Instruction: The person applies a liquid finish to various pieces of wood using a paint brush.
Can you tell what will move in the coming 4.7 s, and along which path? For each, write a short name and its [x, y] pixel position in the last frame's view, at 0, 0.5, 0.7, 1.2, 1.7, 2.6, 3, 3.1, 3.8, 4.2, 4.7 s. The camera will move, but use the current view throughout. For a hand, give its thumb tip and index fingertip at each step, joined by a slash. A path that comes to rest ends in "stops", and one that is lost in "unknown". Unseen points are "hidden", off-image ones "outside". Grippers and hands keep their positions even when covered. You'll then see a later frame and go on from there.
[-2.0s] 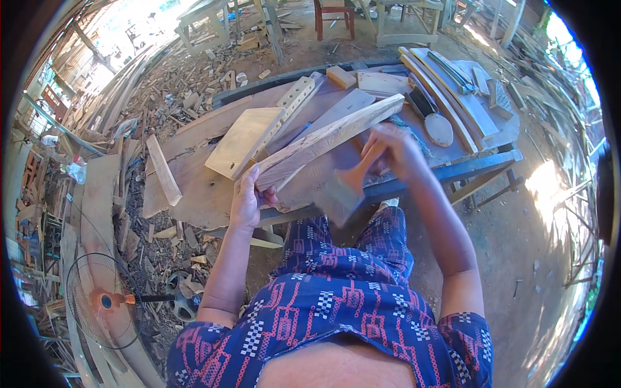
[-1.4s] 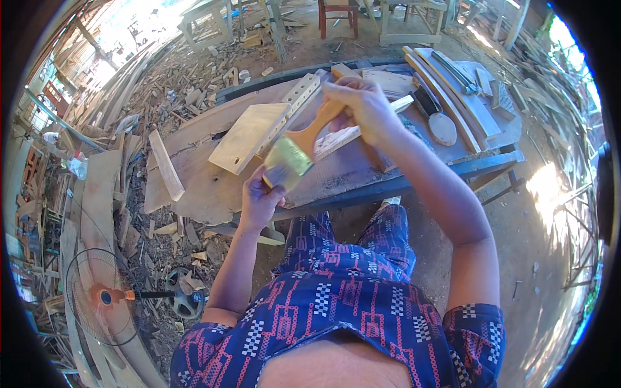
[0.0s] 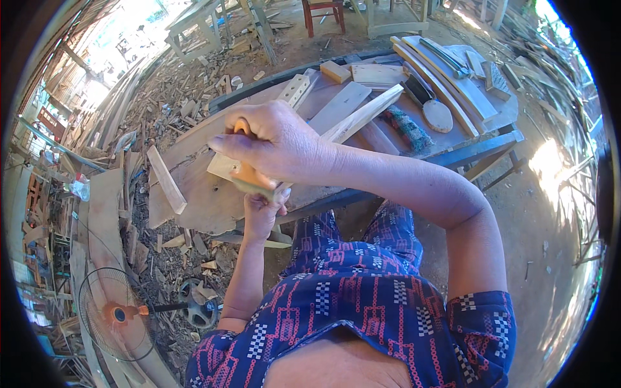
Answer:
wooden-handled paint brush: [248, 169] [353, 97] [405, 76] [366, 75] [253, 186] [410, 77] [371, 82] [349, 93] [303, 126] [388, 81] [354, 87]
long thick curved wooden slat: [340, 132] [327, 142] [330, 139] [328, 143] [339, 136] [327, 137] [320, 138] [319, 141] [326, 135] [320, 139] [322, 138]
left hand: [287, 191]/[281, 179] [285, 192]/[278, 174] [286, 192]/[278, 174] [285, 191]/[278, 174] [284, 193]/[281, 188] [276, 189]/[278, 185] [280, 187]/[260, 166] [283, 191]/[261, 165] [284, 195]/[268, 170] stops
right hand: [221, 144]/[243, 142] [359, 53]/[362, 63] [406, 48]/[409, 54] [358, 72]/[364, 72] [237, 160]/[249, 156] [412, 56]/[415, 63] [362, 83]/[368, 81] [341, 94]/[348, 89] [314, 75]/[314, 86] [398, 51]/[397, 59] [347, 85]/[353, 83]

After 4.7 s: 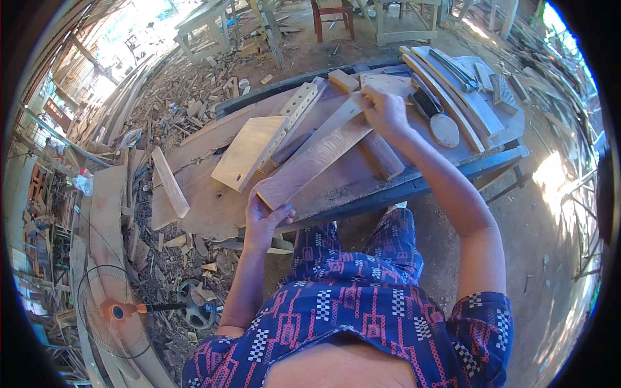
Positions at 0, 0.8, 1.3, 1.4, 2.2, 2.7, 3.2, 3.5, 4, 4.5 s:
wooden-handled paint brush: [362, 100] [300, 163] [398, 95] [406, 90] [346, 139] [345, 141] [322, 156] [382, 100] [329, 139] [289, 161]
long thick curved wooden slat: [328, 150] [328, 156] [330, 151] [330, 151] [325, 160] [312, 167] [332, 153] [325, 151] [321, 154] [319, 156]
left hand: [288, 207]/[272, 183] [291, 208]/[274, 184] [289, 208]/[273, 184] [289, 208]/[273, 183] [294, 207]/[276, 185] [275, 189]/[281, 187] [279, 200]/[280, 185] [283, 202]/[281, 185] [288, 206]/[282, 186] [287, 207]/[283, 195]
right hand: [355, 97]/[362, 95] [316, 118]/[316, 121] [403, 73]/[407, 77] [407, 74]/[411, 77] [350, 118]/[351, 120] [377, 104]/[369, 107] [346, 113]/[343, 120] [391, 77]/[393, 83] [328, 134]/[332, 129] [300, 117]/[299, 123]

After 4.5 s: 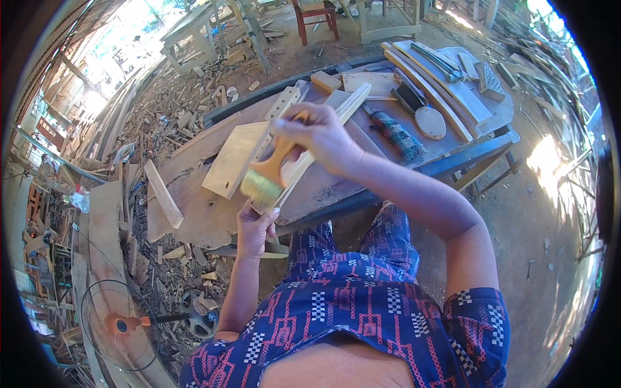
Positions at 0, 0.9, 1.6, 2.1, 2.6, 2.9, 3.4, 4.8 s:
wooden-handled paint brush: [272, 166] [370, 77] [270, 166] [327, 113] [357, 119] [366, 133] [364, 134] [361, 132]
long thick curved wooden slat: [305, 158] [318, 142] [303, 163] [308, 151] [315, 147] [317, 144] [317, 145] [304, 139]
left hand: [277, 211]/[272, 199] [280, 210]/[272, 189] [280, 208]/[274, 192] [278, 206]/[270, 190] [279, 205]/[269, 188] [281, 204]/[270, 187] [283, 205]/[273, 188] [262, 190]/[269, 188]
right hand: [279, 121]/[280, 127] [366, 67]/[371, 68] [254, 134]/[268, 138] [339, 78]/[339, 85] [358, 154]/[356, 142] [357, 165]/[360, 144] [394, 274]/[394, 258] [375, 172]/[362, 157]

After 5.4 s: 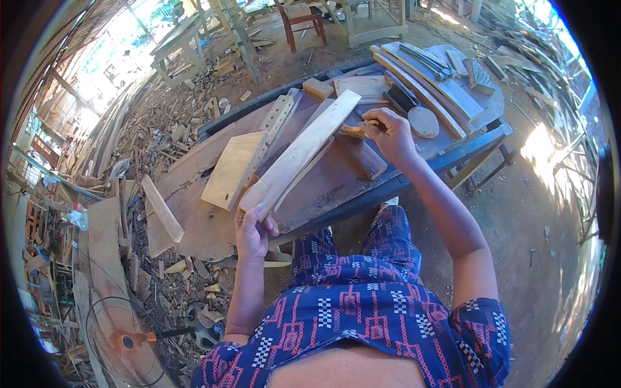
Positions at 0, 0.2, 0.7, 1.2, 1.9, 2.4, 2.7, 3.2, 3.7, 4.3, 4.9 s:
wooden-handled paint brush: [359, 129] [360, 129] [340, 113] [260, 200] [370, 80] [338, 115] [278, 189] [301, 165] [372, 83] [305, 185] [297, 184]
left hand: [259, 205]/[262, 194] [260, 208]/[263, 193] [264, 220]/[262, 193] [265, 228]/[264, 208] [264, 226]/[259, 199] [264, 219]/[262, 196] [235, 214]/[263, 200] [234, 213]/[267, 203] [254, 213]/[261, 199] [253, 211]/[266, 209] [248, 209]/[265, 210]
right hand: [366, 126]/[368, 119] [365, 128]/[367, 123] [339, 113]/[341, 109] [256, 197]/[261, 190] [372, 60]/[374, 65] [335, 119]/[337, 112] [293, 202]/[293, 192] [322, 127]/[316, 135] [376, 74]/[378, 77] [317, 197]/[316, 188] [316, 160]/[313, 159]

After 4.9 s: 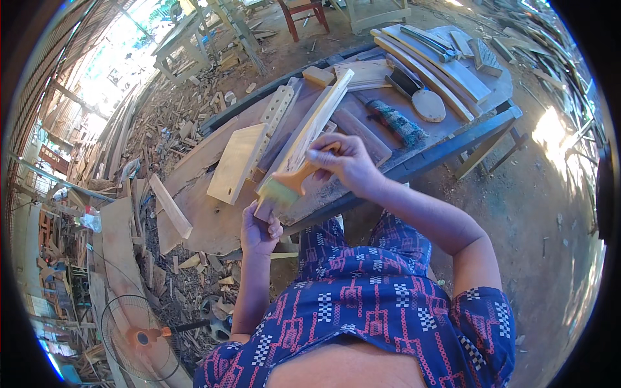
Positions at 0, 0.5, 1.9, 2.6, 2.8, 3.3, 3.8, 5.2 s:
wooden-handled paint brush: [295, 178] [365, 64] [354, 144] [351, 146] [350, 145] [351, 147] [350, 146] [308, 135]
long thick curved wooden slat: [309, 136] [305, 143] [187, 170] [199, 186] stops
thin pale wooden slat: [170, 207] [170, 207] [170, 207] [170, 207] [167, 210] [164, 209] [179, 172] [296, 170]
left hand: [250, 204]/[268, 204] [252, 204]/[270, 202] [171, 231]/[180, 221] [203, 231]/[191, 233] [191, 224]/[174, 235] [174, 230]/[178, 237] [166, 239]/[174, 234] [266, 213]/[252, 191]
right hand: [311, 151]/[309, 150] [368, 51]/[370, 55] [390, 128]/[382, 131] [384, 128]/[379, 132] [386, 128]/[381, 132] [385, 130]/[380, 134] [386, 129]/[379, 134] [291, 129]/[305, 127]

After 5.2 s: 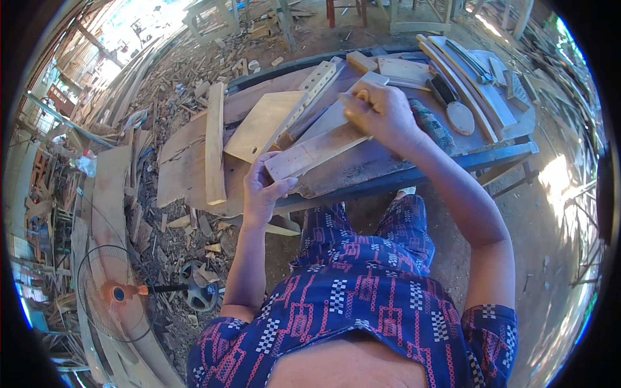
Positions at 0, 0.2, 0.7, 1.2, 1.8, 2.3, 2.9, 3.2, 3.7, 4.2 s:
wooden-handled paint brush: [360, 110] [292, 140] [292, 135] [414, 91] [333, 96] [283, 138] [418, 93] [405, 88] [311, 131] [325, 123]
thin pale wooden slat: [330, 144] [362, 127] [344, 138] [348, 138] [345, 142] [336, 146] [344, 141] [344, 140] [343, 145] [351, 135]
right hand: [346, 99]/[358, 102] [275, 123]/[294, 126] [306, 84]/[309, 95] [423, 64]/[426, 72] [324, 99]/[337, 100] [285, 92]/[290, 102] [422, 67]/[427, 76] [396, 81]/[406, 83] [314, 96]/[320, 101] [349, 78]/[346, 87]

